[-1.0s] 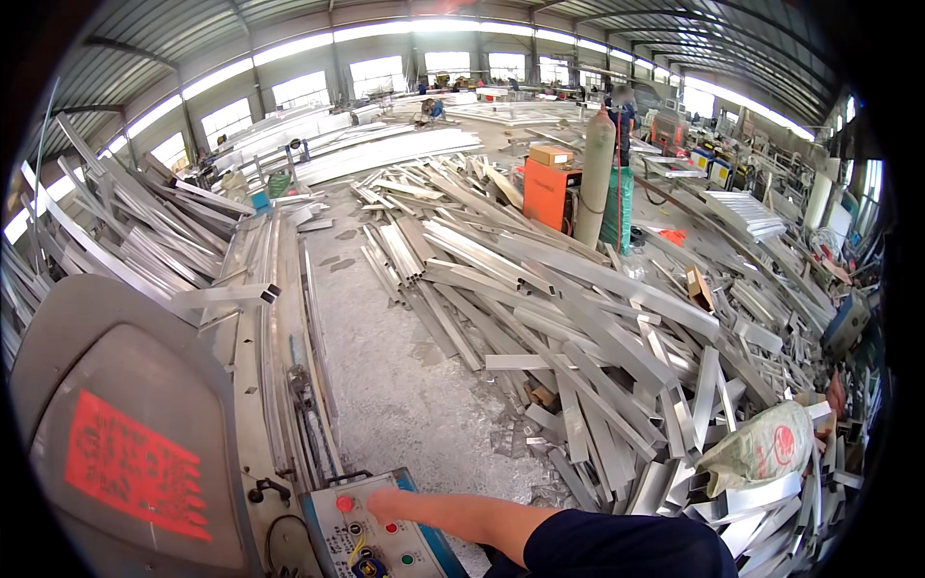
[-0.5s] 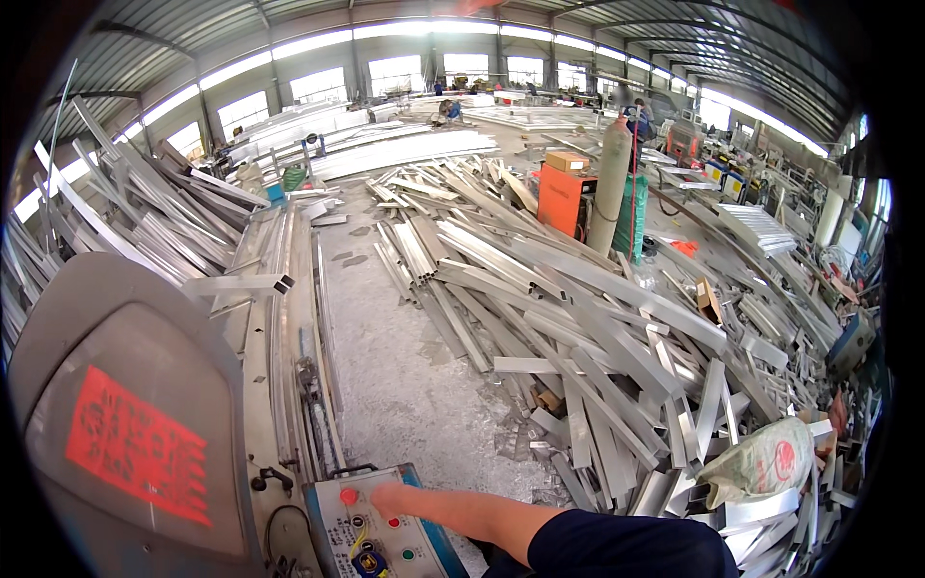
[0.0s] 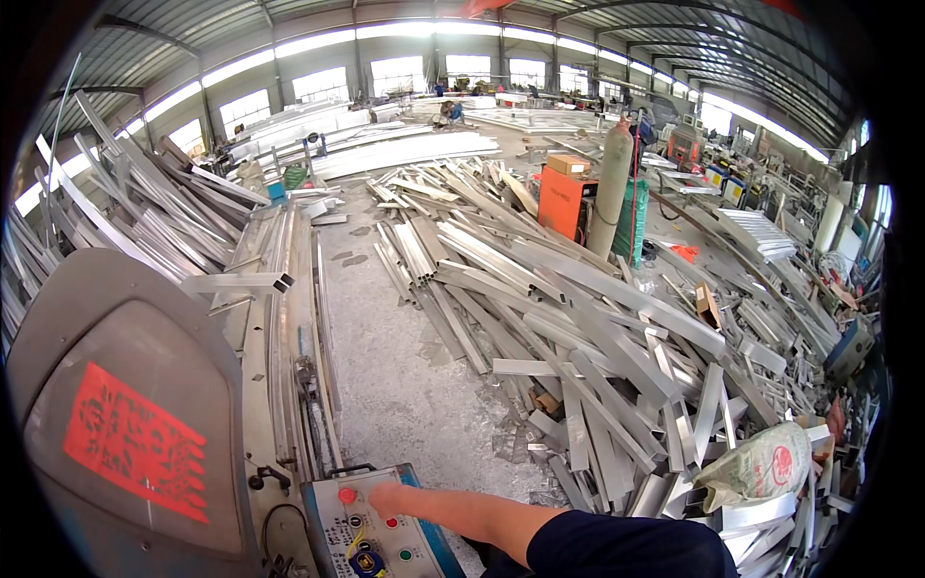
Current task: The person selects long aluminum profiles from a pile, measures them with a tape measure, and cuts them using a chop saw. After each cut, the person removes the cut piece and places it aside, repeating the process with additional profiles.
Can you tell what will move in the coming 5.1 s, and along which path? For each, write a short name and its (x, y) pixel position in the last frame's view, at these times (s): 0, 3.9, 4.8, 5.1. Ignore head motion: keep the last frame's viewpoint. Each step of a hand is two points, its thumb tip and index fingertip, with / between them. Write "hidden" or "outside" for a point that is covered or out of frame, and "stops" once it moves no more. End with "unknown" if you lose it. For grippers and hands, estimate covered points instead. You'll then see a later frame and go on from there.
square aluminum tube: hidden hidden (204, 536) outside
right hand: (384, 512)/(386, 508) outside (434, 573)/(417, 568) (527, 541)/(520, 532)

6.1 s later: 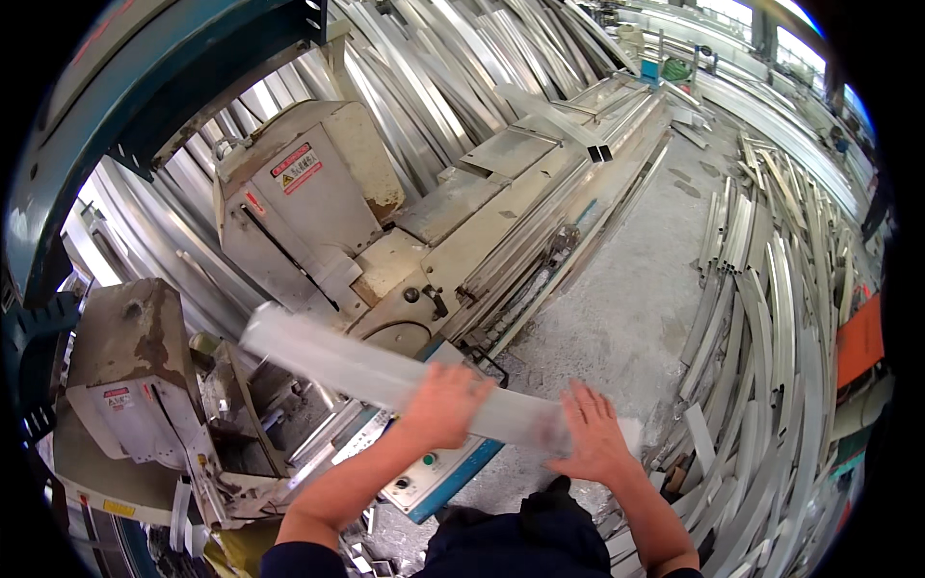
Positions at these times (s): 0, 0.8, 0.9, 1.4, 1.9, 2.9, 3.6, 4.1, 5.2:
square aluminum tube: (423, 402) (590, 304) (572, 248) (533, 136) (565, 80) (593, 47) stops
square aluminum tube: (429, 384) (591, 315) (569, 265) (530, 154) (556, 127) (630, 84) (666, 90) (689, 94) (702, 116)
square aluminum tube: (559, 117) (559, 117) (559, 117) (559, 117) (559, 117) (557, 82) (655, 76) (677, 83) (690, 102)
short aluminum offcut: (332, 272) (328, 280) (317, 291) hidden hidden hidden hidden hidden hidden
left hand: (462, 424)/(487, 382) (351, 291)/(348, 280) (343, 299)/(338, 289) (270, 426)/(246, 415) (544, 183)/(531, 177) (582, 138)/(569, 141) (665, 167)/(654, 159) (676, 173)/(667, 162) (666, 204)/(658, 195)
right hand: (558, 452)/(571, 397) (665, 412)/(677, 366) (646, 355)/(655, 314) (528, 174)/(544, 153) (566, 136)/(563, 131) (637, 112)/(636, 114) (671, 88)/(670, 91) (688, 91)/(689, 91) (702, 92)/(702, 95)

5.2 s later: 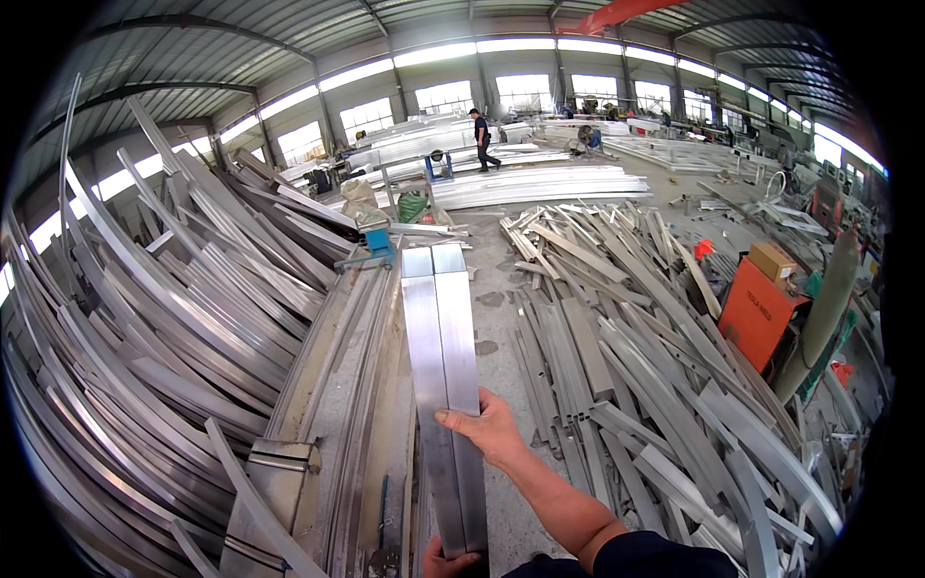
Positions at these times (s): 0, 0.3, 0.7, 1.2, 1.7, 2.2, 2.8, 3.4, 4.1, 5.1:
square aluminum tube: (462, 397) (467, 399) (477, 402) (477, 400) (478, 401) (503, 409) (420, 452) (402, 493) (274, 551) (308, 523)
square aluminum tube: (432, 400) (437, 402) (446, 404) (447, 401) (450, 401) (477, 405) (436, 469) (415, 503) outside (239, 517)
left hand: (473, 554)/(457, 538) (477, 556)/(459, 536) (486, 558)/(462, 535) (484, 559)/(467, 540) (479, 558)/(463, 539) (463, 537)/(447, 521) (434, 489)/(409, 461) (402, 554)/(371, 489) outside (315, 555)/(290, 541)
right hand: (443, 413)/(447, 395) (449, 418)/(452, 396) (457, 419)/(459, 395) (462, 420)/(464, 398) (467, 415)/(470, 395) (495, 368)/(507, 362) (565, 336)/(556, 334) (461, 339)/(451, 342) (260, 552)/(264, 547) (297, 527)/(304, 521)

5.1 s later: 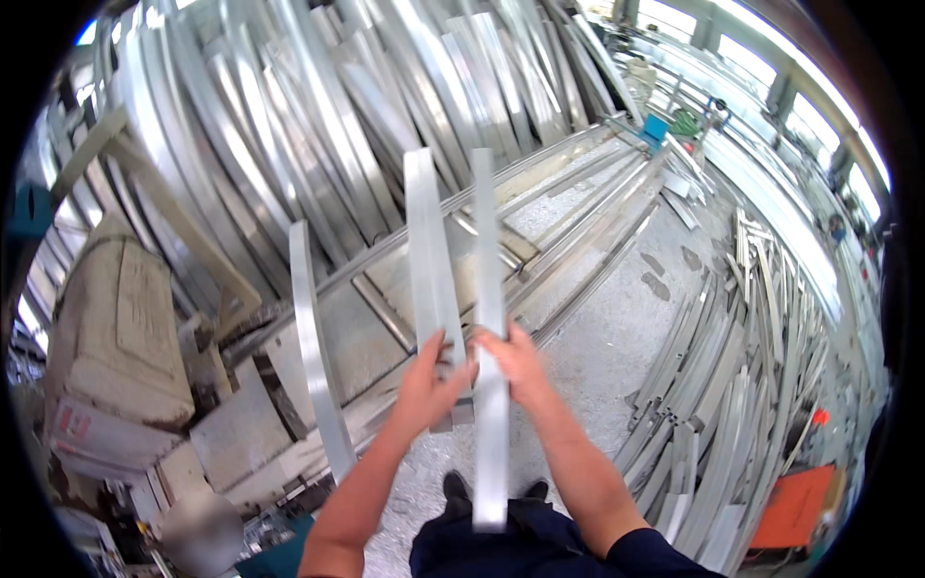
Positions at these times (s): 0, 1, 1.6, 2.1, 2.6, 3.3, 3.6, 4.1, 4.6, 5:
square aluminum tube: (314, 354) (342, 341) (391, 306) (401, 301) (394, 297) (418, 302) (410, 317) (398, 354) stops
square aluminum tube: (490, 332) (444, 296) (441, 285) (432, 292) (425, 292) (440, 296) (418, 313) (403, 356) stops
left hand: (470, 370)/(442, 335) (356, 383)/(316, 347) (410, 345)/(389, 316) (451, 324)/(420, 312) (436, 392)/(408, 379) (455, 370)/(433, 345) (458, 370)/(438, 344) outside outside outside
right hand: (480, 331)/(481, 326) (429, 382)/(447, 332) (448, 394)/(460, 339) (459, 359)/(472, 336) (448, 384)/(453, 344) (472, 348)/(471, 331) (481, 352)/(476, 334) (533, 506)/(539, 508) (482, 490)/(485, 488) outside

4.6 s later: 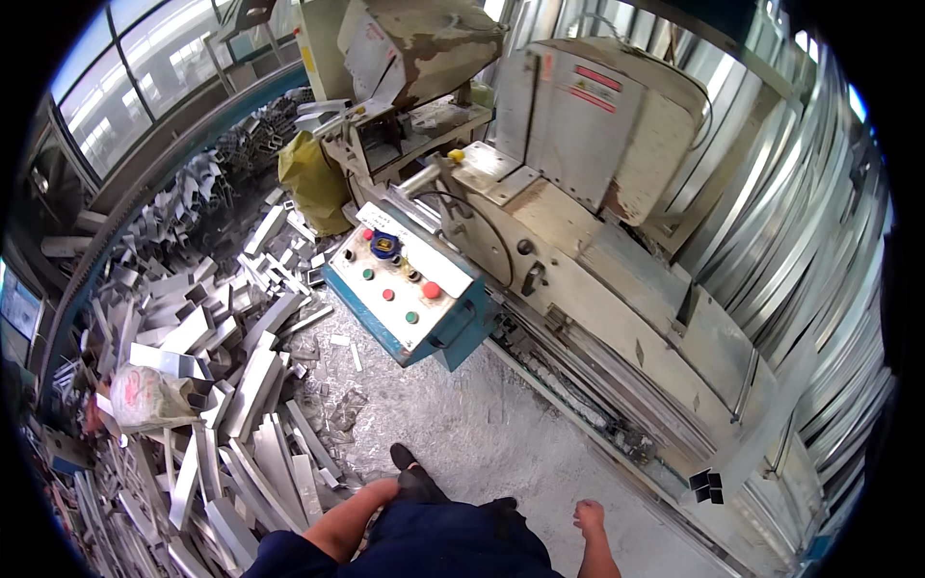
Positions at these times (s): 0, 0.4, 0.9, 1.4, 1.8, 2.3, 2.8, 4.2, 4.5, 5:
sliding saw carriage with control panel: (405, 282) (405, 282) (405, 282) (405, 282) (405, 282) (405, 282) (394, 339) (412, 315) (409, 309) (402, 305)
left hand: (398, 497)/(398, 493) (351, 474)/(350, 472) (340, 497)/(340, 499) (322, 441)/(321, 444) (298, 371)/(297, 370) (367, 236)/(370, 251) (352, 244)/(357, 257) (383, 239)/(380, 257) stops
right hand: (577, 504)/(575, 505) (468, 401)/(474, 394) (425, 282)/(431, 279) (424, 287)/(431, 288) (421, 289)/(428, 282) (421, 288)/(426, 263) (572, 373)/(577, 376) (563, 311)/(567, 315) (550, 298)/(552, 302) (524, 281)/(528, 285)

